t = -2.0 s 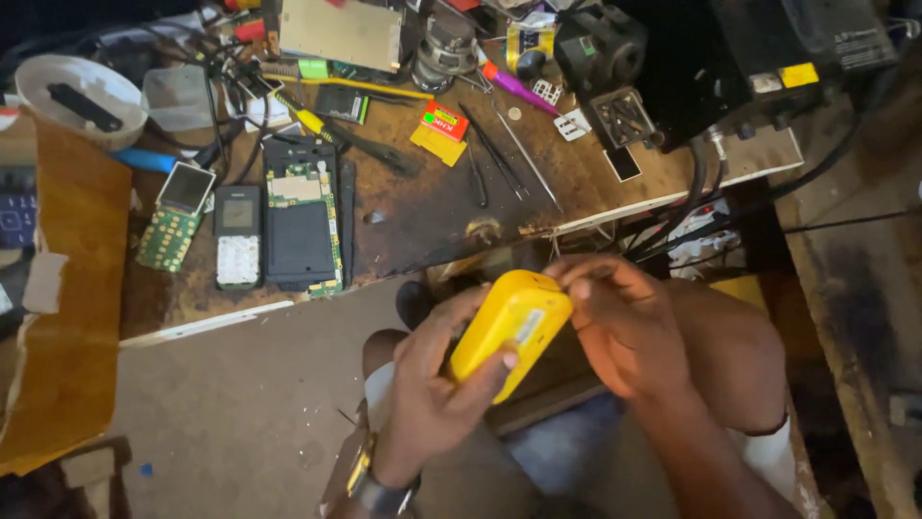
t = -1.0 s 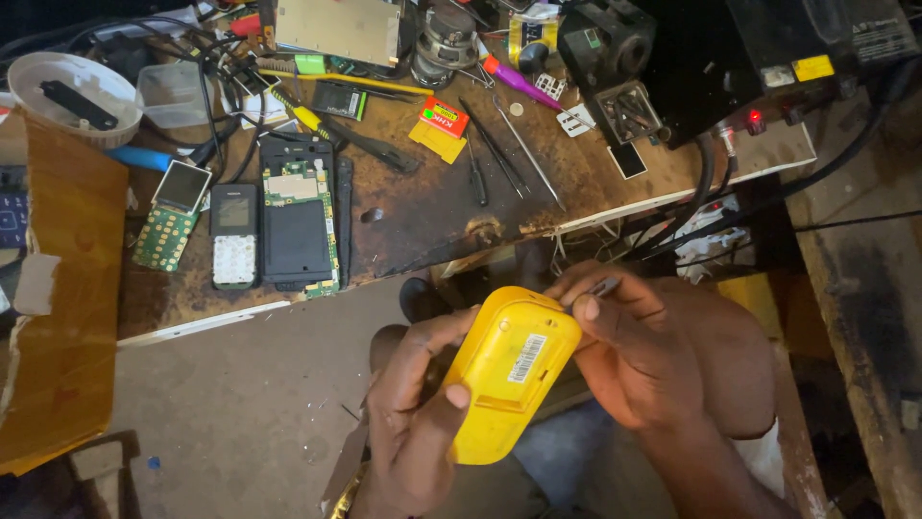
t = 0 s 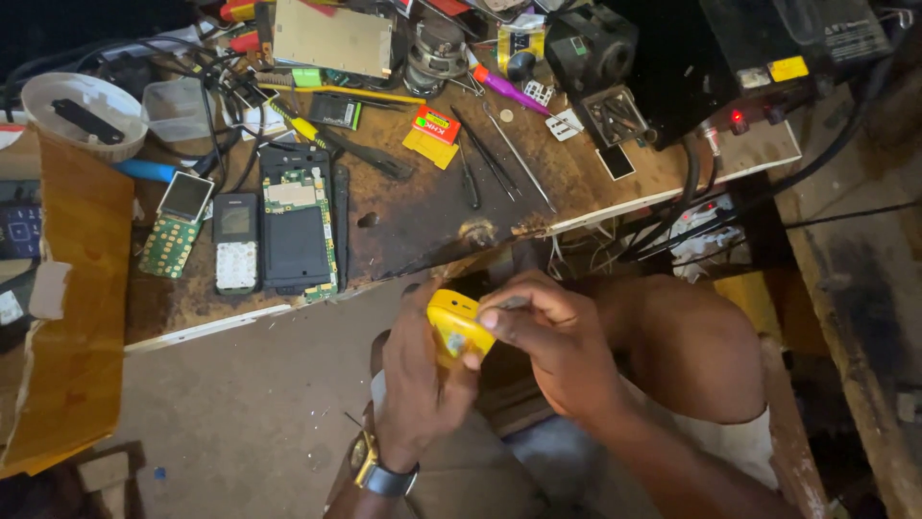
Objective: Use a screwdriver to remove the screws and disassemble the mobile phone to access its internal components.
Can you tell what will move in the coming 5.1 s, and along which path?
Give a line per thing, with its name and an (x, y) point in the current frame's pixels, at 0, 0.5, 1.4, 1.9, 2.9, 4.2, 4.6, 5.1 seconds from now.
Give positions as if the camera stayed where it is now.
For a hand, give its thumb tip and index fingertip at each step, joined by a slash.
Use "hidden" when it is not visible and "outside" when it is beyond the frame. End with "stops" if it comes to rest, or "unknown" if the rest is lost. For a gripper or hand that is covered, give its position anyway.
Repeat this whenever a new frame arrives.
yellow keypad device: (460, 327) (451, 339) (451, 337) (449, 336) (420, 363) (415, 373) stops
small thin metal blade: (509, 304) (494, 319) (490, 333) (482, 336) (370, 320) hidden hidden hidden
left hand: (467, 353)/(438, 285) (484, 364)/(432, 296) (482, 365)/(436, 297) (477, 363)/(435, 296) (402, 355)/(446, 304) (365, 340)/(449, 320) stops
right hand: (485, 319)/(481, 313) (475, 337)/(475, 332) (477, 342)/(476, 334) (475, 341)/(477, 337) (486, 326)/(477, 296) (476, 340)/(467, 321) stops

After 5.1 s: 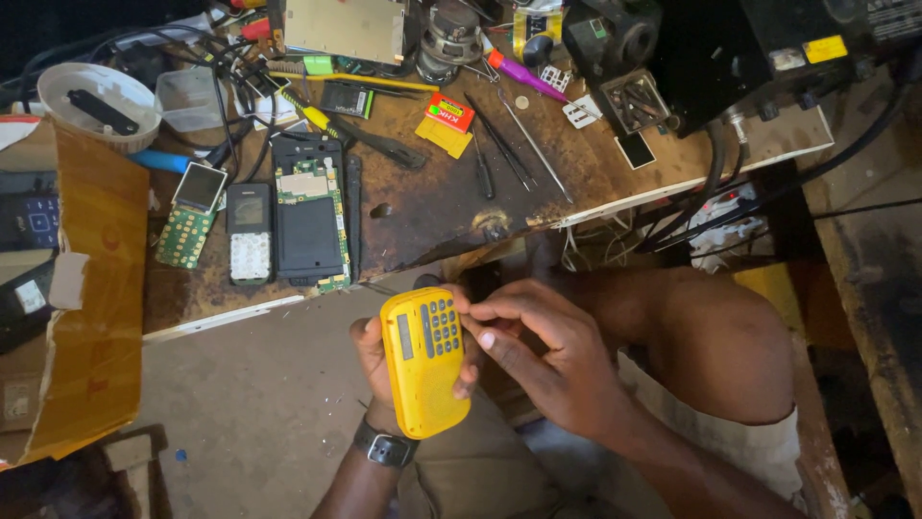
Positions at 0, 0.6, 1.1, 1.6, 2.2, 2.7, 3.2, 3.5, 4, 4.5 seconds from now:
yellow keypad device: (425, 362) (421, 363) (419, 363) (428, 364) (468, 314) (472, 319) (455, 301) (459, 305) (457, 311) (457, 316)
long metal pry tool: (536, 147) (536, 147) (536, 147) (536, 147) (536, 147) (555, 118) (527, 250) (492, 264) (506, 240) (503, 237)
small thin metal blade: hidden hidden hidden hidden (476, 326) (490, 335) (477, 305) hidden hidden hidden
left hand: (375, 326)/(459, 305) (368, 324)/(460, 314) (368, 323)/(466, 306) (381, 333)/(470, 310) (501, 338)/(457, 279) (504, 340)/(453, 280) (484, 316)/(427, 276) (489, 319)/(432, 273) (491, 327)/(427, 281) (493, 336)/(427, 283)
right hand: (483, 336)/(473, 314) (488, 330)/(474, 313) (494, 324)/(475, 308) (505, 313)/(490, 292) (571, 157)/(560, 143) (559, 165)/(569, 140) (528, 304)/(505, 292) (489, 286)/(478, 288) (486, 275)/(480, 283) (472, 285)/(481, 300)

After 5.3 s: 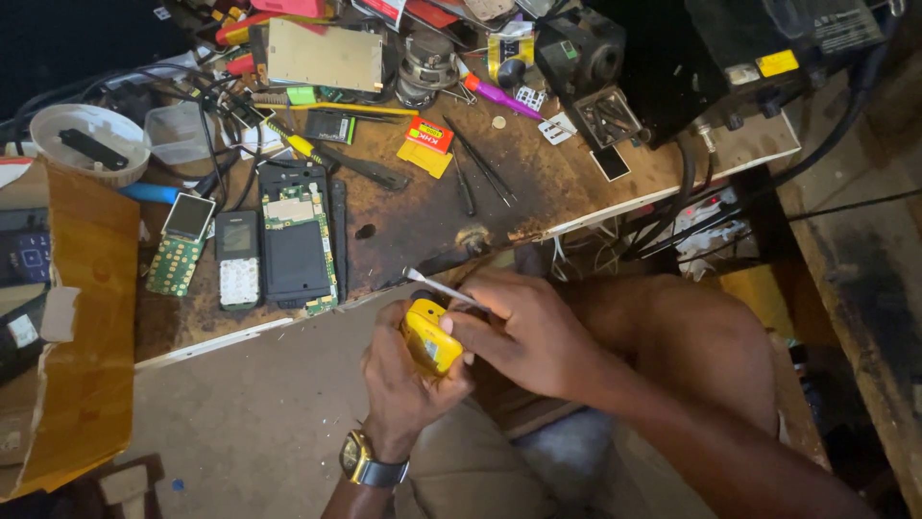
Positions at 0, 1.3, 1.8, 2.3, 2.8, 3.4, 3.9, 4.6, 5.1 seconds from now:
yellow keypad device: (431, 337) (431, 361) (425, 369) (422, 385) (424, 375) (427, 372) stops
long metal pry tool: (449, 291) (424, 331) (409, 344) (396, 360) (491, 151) (497, 427) (475, 471) (477, 451) (498, 375)
left hand: (466, 360)/(412, 309) (453, 378)/(413, 333) (441, 393)/(401, 346) (443, 388)/(394, 349) (441, 402)/(398, 354) (446, 398)/(400, 352) (454, 394)/(404, 353) (456, 391)/(401, 354) (455, 386)/(407, 354)
right hand: (445, 318)/(487, 330) (428, 339)/(450, 348) (416, 351)/(441, 361) (411, 363)/(421, 364) (496, 154)/(506, 172) (472, 413)/(463, 396) (457, 435)/(448, 422) (455, 428)/(445, 417) (486, 370)/(463, 370)

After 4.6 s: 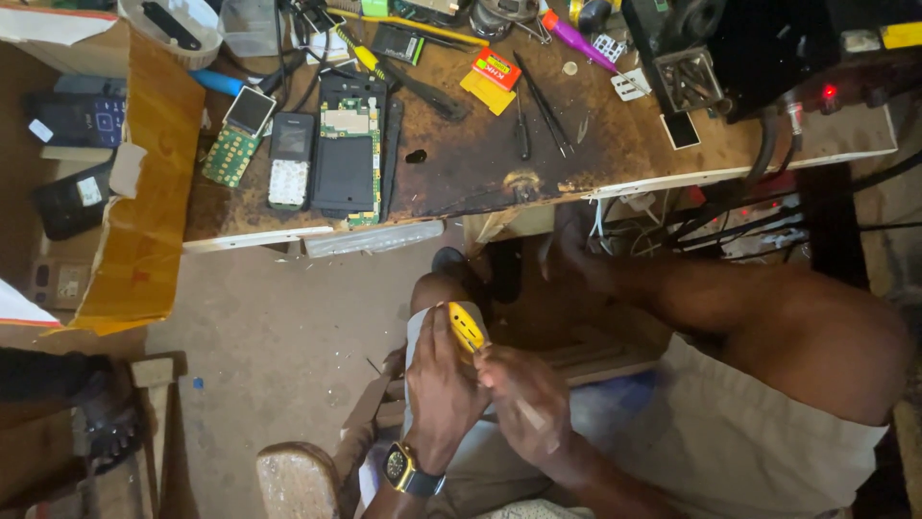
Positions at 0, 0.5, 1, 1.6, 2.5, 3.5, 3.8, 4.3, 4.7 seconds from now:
yellow keypad device: (465, 327) (470, 331) (471, 331) (471, 331) (470, 334) (432, 317) (427, 317) stops
long metal pry tool: (521, 407) (548, 340) (550, 331) (541, 371) (542, 326) (520, 374) (520, 361) (512, 309) (501, 303)
left hand: (489, 354)/(442, 307) (491, 347)/(449, 307) (488, 353)/(454, 307) (487, 349)/(454, 306) (481, 355)/(452, 307) (419, 310)/(392, 287) (409, 307)/(389, 288) stops
right hand: (491, 385)/(483, 373) (528, 337)/(502, 334) (534, 330)/(510, 331) (516, 356)/(496, 342) (520, 327)/(502, 322) (492, 365)/(478, 348) (496, 361)/(478, 343) (503, 308)/(488, 317) (491, 305)/(479, 315)

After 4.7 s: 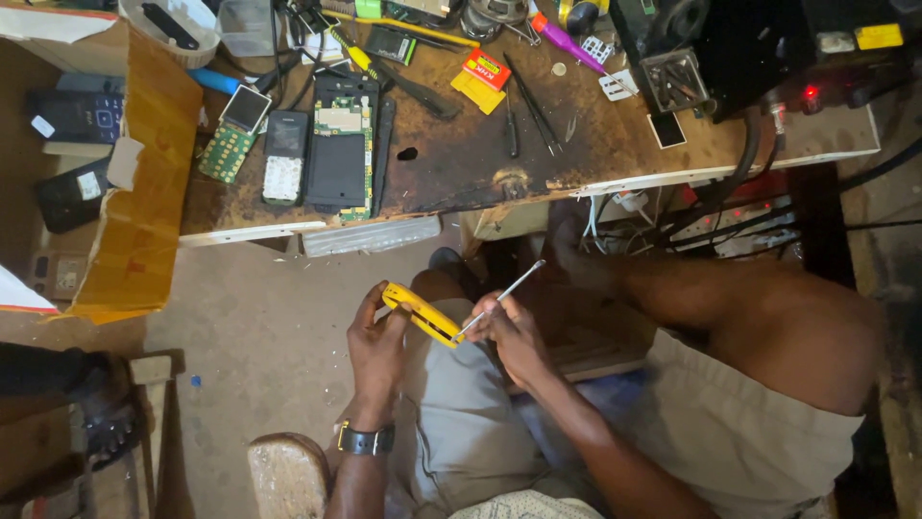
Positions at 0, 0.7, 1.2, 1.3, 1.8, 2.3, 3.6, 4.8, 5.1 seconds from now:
yellow keypad device: (422, 314) (416, 313) (413, 313) (413, 313) (416, 316) (416, 319) (443, 330) (483, 263) (459, 183)
long metal pry tool: (500, 298) (519, 349) (497, 366) (493, 368) (513, 306) (510, 305) (522, 294) (530, 163) (510, 102)
left hand: (406, 304)/(384, 285) (383, 306)/(388, 311) (370, 305)/(376, 293) (372, 305)/(379, 293) (372, 309)/(385, 295) (378, 313)/(387, 296) (446, 338)/(423, 308) (511, 291)/(461, 237) (499, 201)/(421, 150)
right hand: (490, 301)/(477, 311) (488, 335)/(475, 328) (467, 342)/(460, 330) (464, 343)/(457, 334) (498, 306)/(480, 309) (495, 304)/(479, 309) (507, 297)/(491, 305) (513, 190)/(488, 210) (470, 115)/(452, 127)

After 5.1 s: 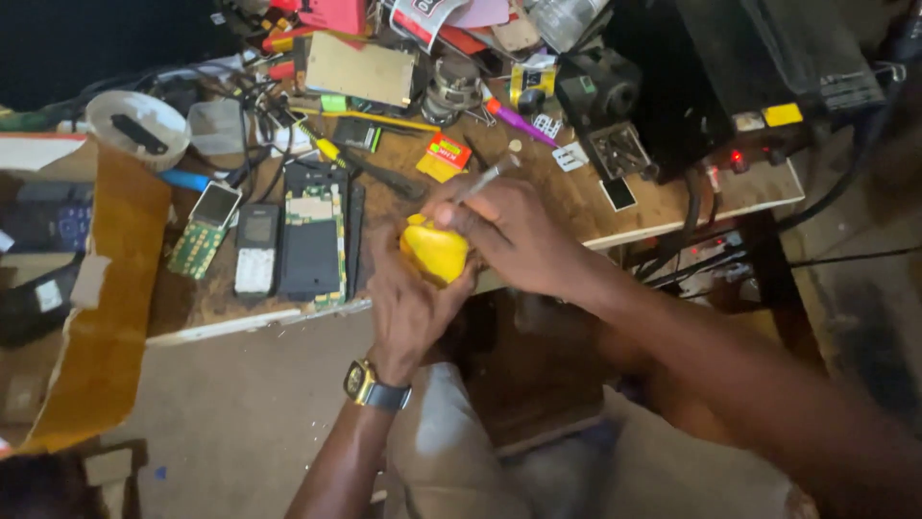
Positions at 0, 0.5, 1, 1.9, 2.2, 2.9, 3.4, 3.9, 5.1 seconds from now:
long metal pry tool: (477, 187) (487, 307) (488, 330) (482, 338) (489, 327) (493, 188) (478, 193) (465, 182) (472, 188)
left hand: (474, 265)/(397, 223) (463, 259)/(396, 235) (459, 262)/(403, 247) (447, 255)/(402, 239) (452, 254)/(401, 245) (465, 259)/(416, 257) (458, 255)/(396, 250) (456, 267)/(394, 254) (465, 262)/(397, 259)
right hand: (441, 202)/(425, 211) (441, 278)/(425, 262) (453, 297)/(430, 280) (445, 303)/(424, 287) (447, 300)/(431, 286) (464, 208)/(442, 222) (438, 212)/(425, 221) stops

